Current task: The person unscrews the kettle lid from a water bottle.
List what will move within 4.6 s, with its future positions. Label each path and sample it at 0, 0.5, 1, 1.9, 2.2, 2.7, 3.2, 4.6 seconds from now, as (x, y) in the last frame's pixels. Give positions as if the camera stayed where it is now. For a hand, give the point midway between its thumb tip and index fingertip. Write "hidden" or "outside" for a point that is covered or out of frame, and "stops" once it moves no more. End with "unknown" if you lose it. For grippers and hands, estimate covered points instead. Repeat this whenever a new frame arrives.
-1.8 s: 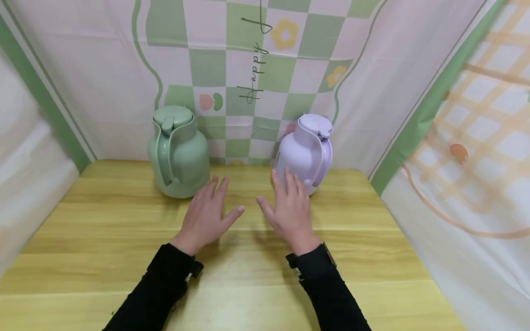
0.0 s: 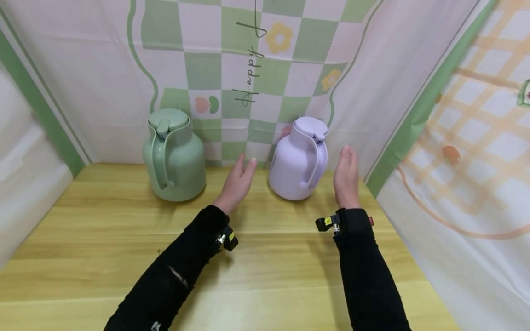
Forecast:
lavender thermos kettle: (297, 163) (297, 163) (297, 163) (296, 163) (294, 163) (290, 166) (286, 168) (276, 177)
lavender kettle lid: (311, 127) (311, 127) (311, 127) (308, 128) (306, 128) (302, 129) (297, 132) (286, 140)
left hand: (259, 154) (268, 153) (274, 151) unknown
right hand: (361, 146) (352, 147) (339, 143) (332, 145) (329, 147) (325, 150) (320, 154) (312, 165)

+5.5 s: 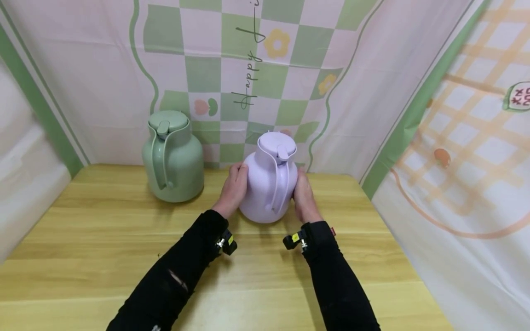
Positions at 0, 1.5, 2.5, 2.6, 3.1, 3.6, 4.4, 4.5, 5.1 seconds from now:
lavender thermos kettle: (268, 182) (260, 188) stops
lavender kettle lid: (277, 144) (267, 149) stops
left hand: (255, 163) (247, 166) stops
right hand: (304, 168) (297, 172) (295, 176) (295, 176) (297, 174) (309, 172) (268, 196) (265, 198) (269, 204)

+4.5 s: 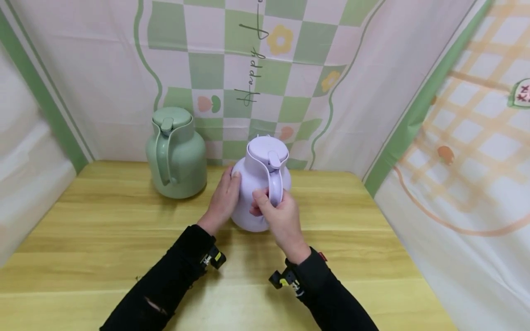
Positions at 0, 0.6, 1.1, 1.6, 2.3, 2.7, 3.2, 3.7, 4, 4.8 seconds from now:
left hand: (249, 166) (246, 164) (249, 141) (275, 139) (296, 153) stops

